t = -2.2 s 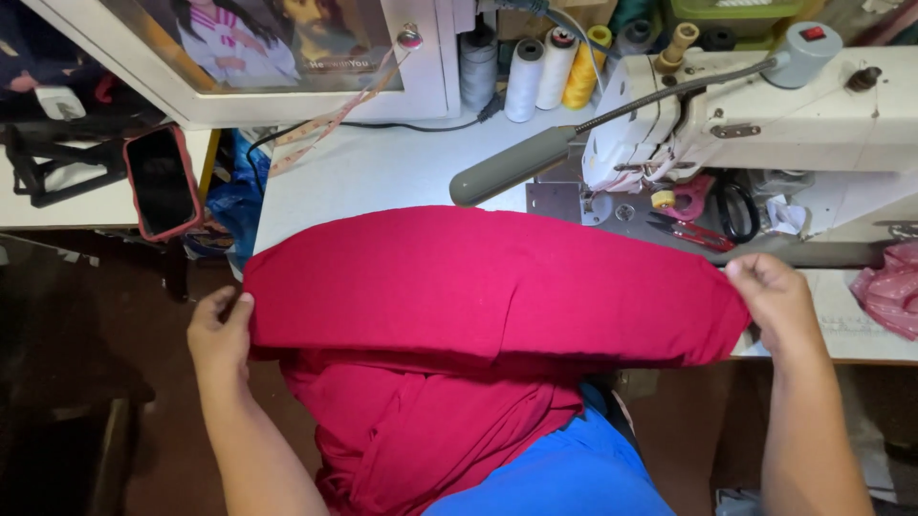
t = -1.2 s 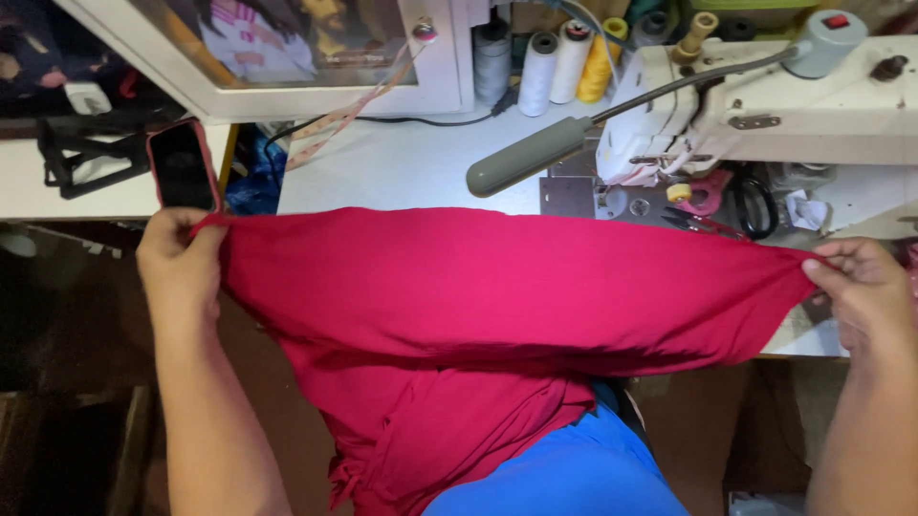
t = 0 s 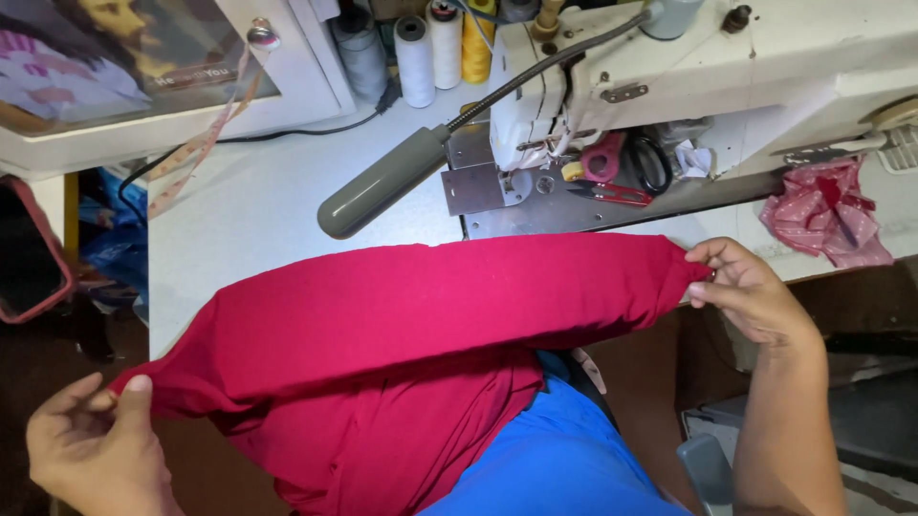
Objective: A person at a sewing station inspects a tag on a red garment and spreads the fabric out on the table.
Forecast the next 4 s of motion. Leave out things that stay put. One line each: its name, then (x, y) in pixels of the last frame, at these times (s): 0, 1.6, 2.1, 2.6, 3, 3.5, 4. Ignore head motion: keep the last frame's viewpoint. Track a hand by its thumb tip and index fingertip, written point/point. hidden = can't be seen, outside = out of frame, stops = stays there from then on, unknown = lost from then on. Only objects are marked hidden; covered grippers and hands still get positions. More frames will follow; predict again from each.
red garment: (416, 341) (381, 347) (389, 354) (399, 361) (419, 340) (402, 334) (393, 331)
left hand: (139, 376)/(92, 379) outside unknown

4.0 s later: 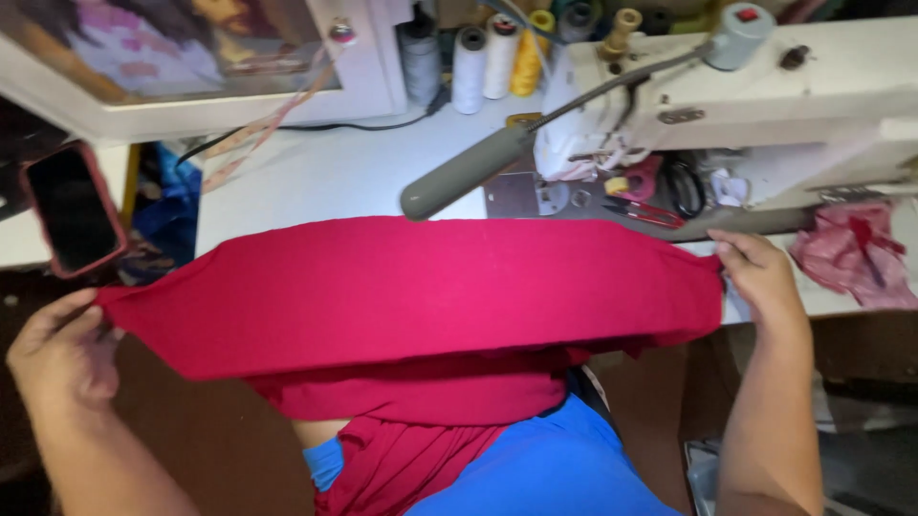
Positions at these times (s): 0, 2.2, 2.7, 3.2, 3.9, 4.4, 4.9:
red garment: (427, 322) outside outside outside outside outside outside
left hand: (104, 307)/(89, 293) outside outside outside outside outside outside
right hand: (720, 245)/(713, 229) (531, 467)/(415, 437) outside outside (555, 512)/(555, 503) outside (570, 401)/(561, 385)

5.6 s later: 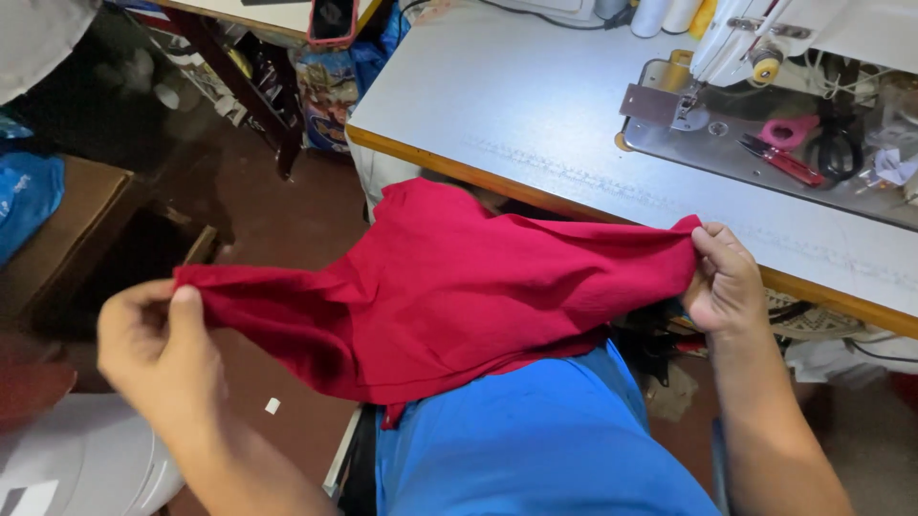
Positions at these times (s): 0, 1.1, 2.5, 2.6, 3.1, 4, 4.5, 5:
red garment: (459, 294) (452, 284) (470, 318) (484, 313) (484, 269) (466, 287) (461, 291) (461, 282)
left hand: (183, 294)/(174, 287) (511, 339)/(499, 312) (386, 219)/(412, 225) (376, 209)/(399, 209) (268, 206)/(280, 214) (274, 214)/(255, 211) (255, 203)/(234, 181) (242, 192)/(217, 179)
right hand: (691, 233)/(700, 231) (531, 332)/(533, 323) (748, 347)/(762, 312) (798, 313)/(814, 279) (879, 74)/(884, 86) (684, 166)/(683, 163) (682, 177)/(684, 170) (666, 191)/(671, 182)

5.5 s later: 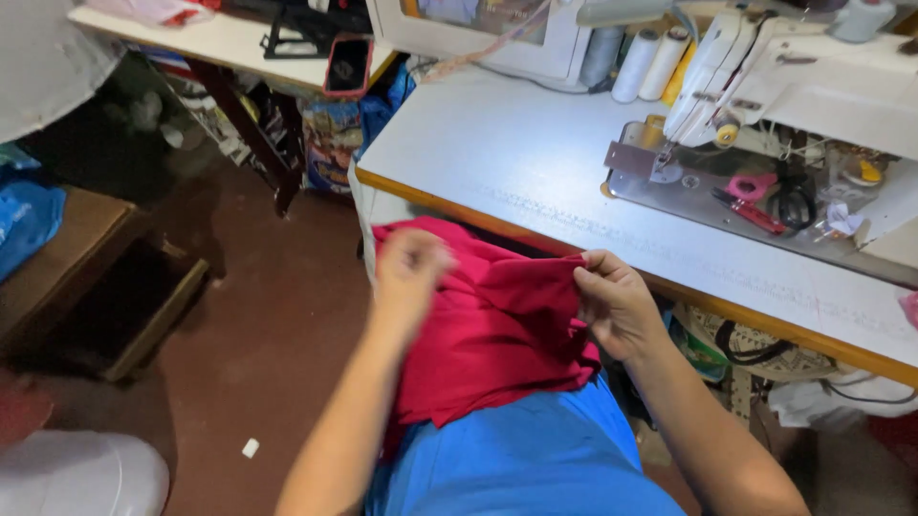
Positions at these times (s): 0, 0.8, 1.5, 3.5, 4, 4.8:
red garment: (488, 330) (444, 309) (452, 304) (516, 277) (526, 230) (513, 215)
left hand: (440, 259)/(440, 246) (502, 317)/(509, 319) (200, 252)/(205, 250) (108, 46)/(106, 41) (320, 95)/(316, 93) (359, 79)/(350, 76)
right hand: (576, 268)/(580, 262) (510, 323)/(511, 306) (686, 200)/(699, 196) outside (828, 222)/(845, 219) (827, 268)/(844, 272)

